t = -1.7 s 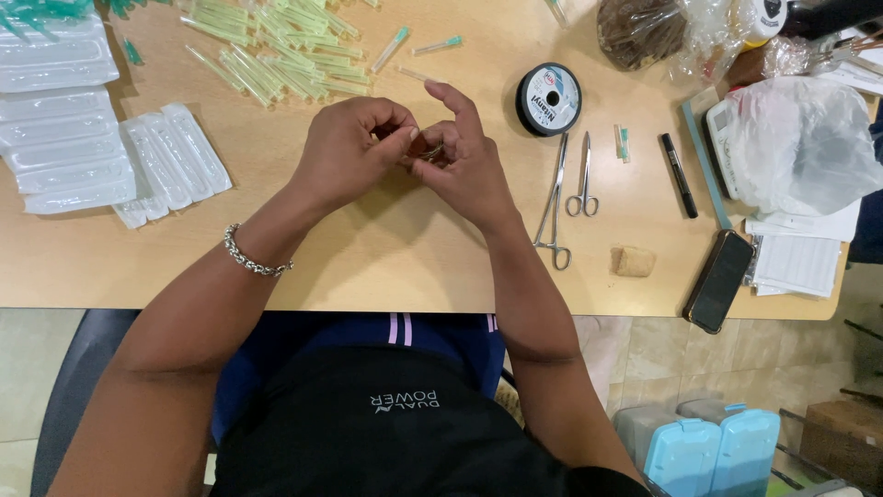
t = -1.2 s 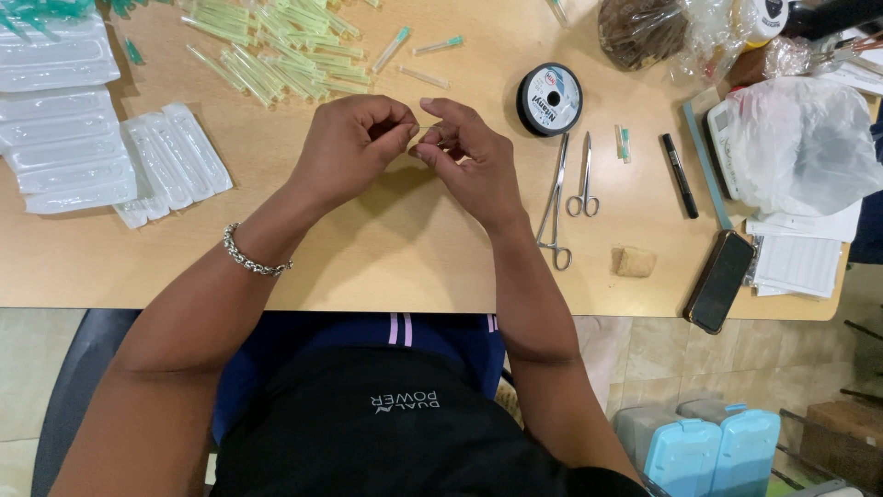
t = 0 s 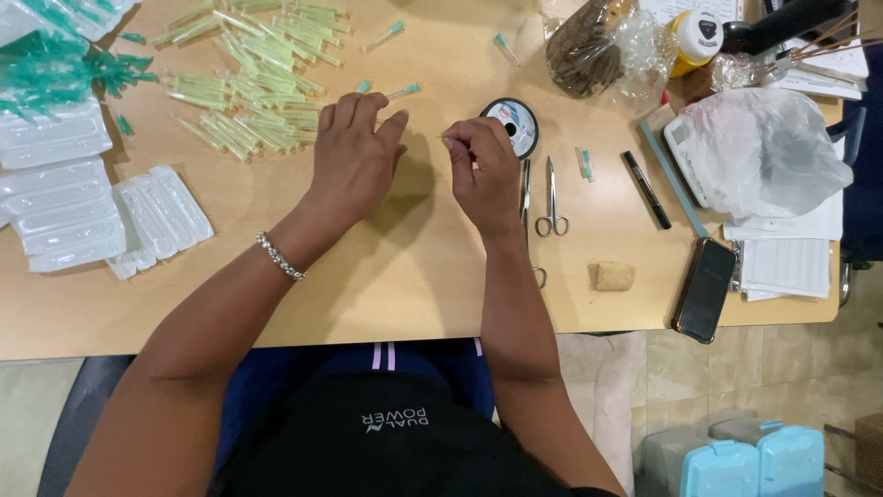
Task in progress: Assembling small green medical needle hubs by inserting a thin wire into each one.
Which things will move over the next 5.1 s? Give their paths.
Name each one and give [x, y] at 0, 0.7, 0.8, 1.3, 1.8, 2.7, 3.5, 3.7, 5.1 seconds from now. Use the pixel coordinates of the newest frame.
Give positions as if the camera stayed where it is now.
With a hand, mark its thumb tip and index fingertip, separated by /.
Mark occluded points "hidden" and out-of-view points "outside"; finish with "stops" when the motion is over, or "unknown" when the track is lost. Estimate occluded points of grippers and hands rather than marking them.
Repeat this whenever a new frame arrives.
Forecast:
clear needle cap: hidden hidden hidden [383, 133] [384, 138] hidden [392, 157] stops
left hand: [400, 142]/[402, 115] [375, 139]/[381, 134] [372, 137]/[376, 131] [379, 139]/[384, 135] [381, 142]/[386, 138] [383, 153]/[384, 154] [382, 165]/[386, 161] [386, 165]/[386, 161] [383, 168]/[382, 168]
right hand: [452, 133]/[448, 136] [406, 127]/[407, 130] [398, 120]/[399, 121] [402, 126]/[400, 132] [395, 132]/[395, 138] [384, 154]/[382, 130] [393, 165]/[390, 145] [393, 164]/[390, 143] [387, 173]/[387, 150]

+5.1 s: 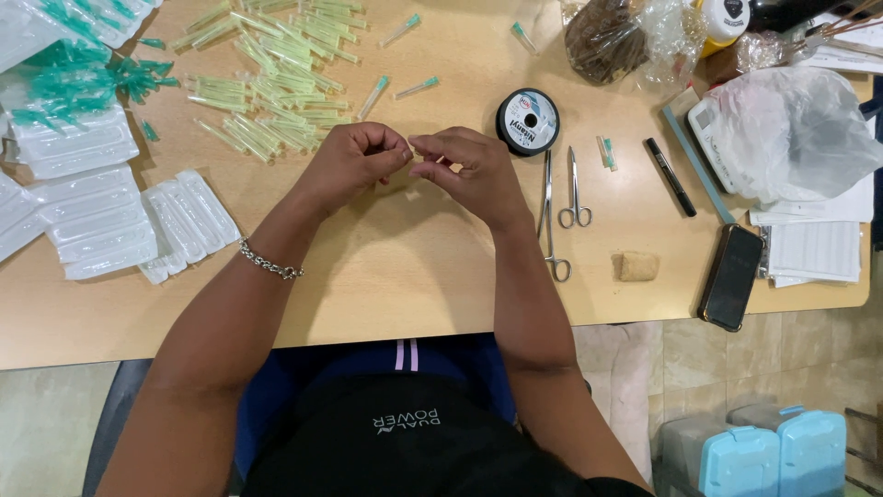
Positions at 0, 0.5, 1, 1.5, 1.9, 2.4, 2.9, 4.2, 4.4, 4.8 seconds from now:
left hand: [406, 162]/[405, 162] [408, 156]/[406, 159] [410, 161]/[409, 161] [407, 152]/[408, 154] [403, 154]/[411, 144] [404, 162]/[407, 137] stops
right hand: [411, 167]/[411, 143] [416, 161]/[413, 146] [408, 164]/[413, 150] [413, 156]/[414, 147] [417, 151]/[419, 142] [413, 154]/[412, 147] [412, 147]/[418, 143] [408, 140]/[409, 136] stops

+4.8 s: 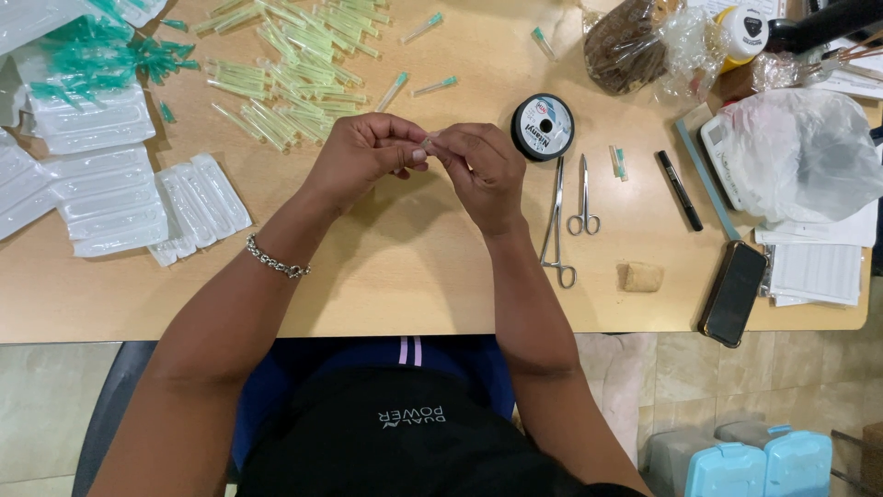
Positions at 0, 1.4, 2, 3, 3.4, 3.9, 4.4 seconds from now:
black spool of nylon line: [542, 127] [542, 127] [542, 127] [541, 123] [515, 105] [463, 123] [446, 144]
needle with green hub: [395, 88] [403, 77] [440, 138] [442, 176] stops
left hand: [423, 158]/[423, 140] [381, 84]/[374, 94] [418, 145]/[424, 146] [414, 148]/[405, 137] [426, 147]/[420, 130] [437, 159]/[443, 140] [406, 136]/[426, 131]
right hand: [429, 140]/[433, 138] [482, 117]/[474, 110] [445, 136]/[446, 130] [507, 139]/[569, 81] [495, 141]/[571, 70] [435, 166]/[509, 78] [448, 151]/[461, 128]

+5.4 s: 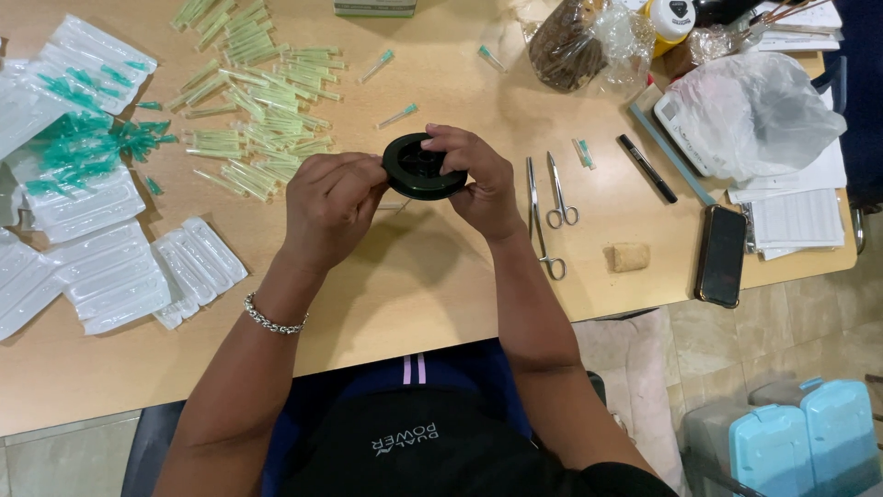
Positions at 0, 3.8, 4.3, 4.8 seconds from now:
black spool of nylon line: [424, 166] [536, 282] [534, 280] [508, 261]
right hand: [428, 165]/[444, 178] [518, 253]/[515, 253] [513, 253]/[512, 253] [487, 243]/[487, 237]

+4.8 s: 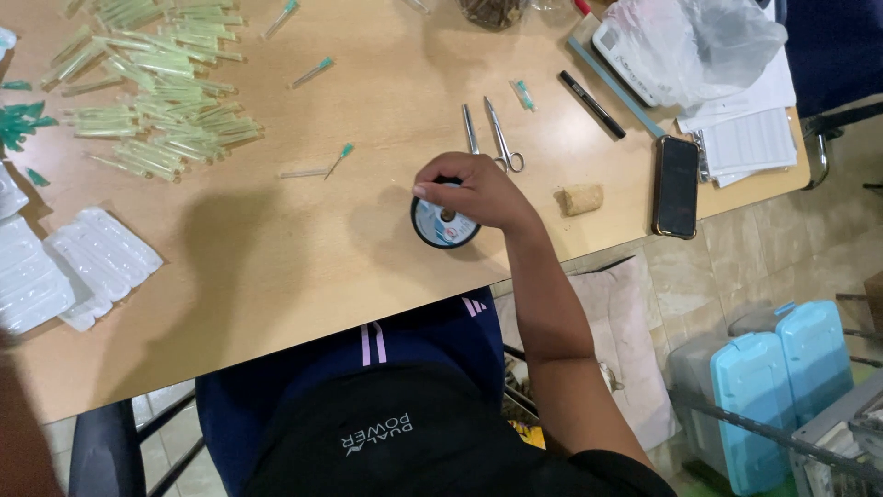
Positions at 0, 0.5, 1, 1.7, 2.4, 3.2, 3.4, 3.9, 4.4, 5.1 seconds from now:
black spool of nylon line: [446, 215] [444, 180] [428, 153] stops
small steel scissors: [502, 141] [502, 141] [502, 141] [502, 141] [500, 139] [451, 192] [407, 189] [438, 181] [508, 137] [508, 151]
left hand: [123, 93]/[82, 48] [391, 161]/[393, 158] [378, 155]/[368, 152] [377, 152]/[373, 149] [376, 152]/[366, 152] [370, 147]/[361, 148] [368, 146]/[361, 148] [364, 140]/[357, 138] [310, 117]/[310, 112] [317, 132]/[316, 132]
right hand: [418, 199]/[418, 193] [419, 156]/[420, 154] [404, 123]/[408, 119] [654, 173]/[673, 182] [499, 164]/[507, 155] [437, 183]/[442, 194] [398, 191]/[403, 215] [425, 185]/[429, 184] [484, 153]/[490, 146] [321, 156]/[326, 138]

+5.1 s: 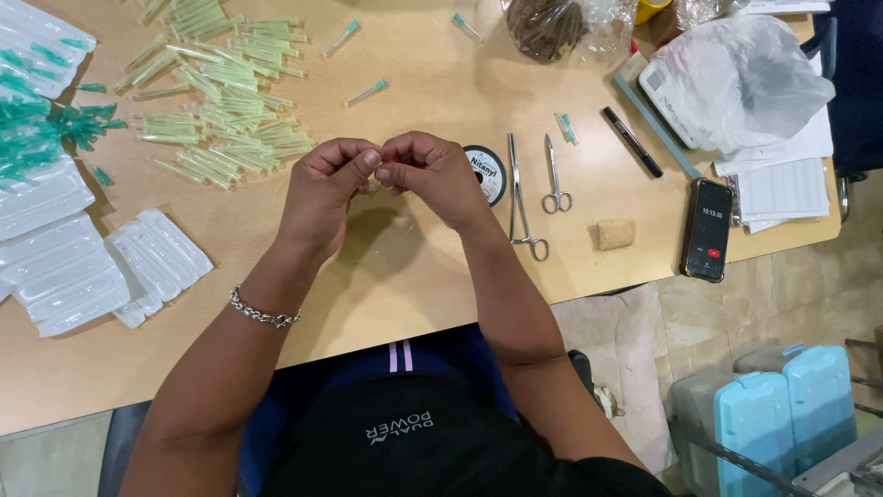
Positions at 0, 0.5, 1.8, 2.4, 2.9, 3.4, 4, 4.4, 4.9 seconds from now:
needle with green hub: [391, 172] [391, 169] [262, 111] [275, 122] [272, 128] [273, 122] [266, 122] [277, 126] [282, 128]
left hand: [380, 152]/[377, 151] [395, 175]/[385, 163] [269, 115]/[255, 91] [283, 125]/[273, 101] [284, 132]/[273, 107] [285, 125]/[277, 100] [277, 121]/[272, 111] [286, 125]/[278, 114] [291, 123]/[281, 115]
right hand: [377, 172]/[382, 155] [436, 126]/[436, 121] [368, 117]/[369, 121] [336, 159]/[336, 154] [337, 157]/[335, 156] stops

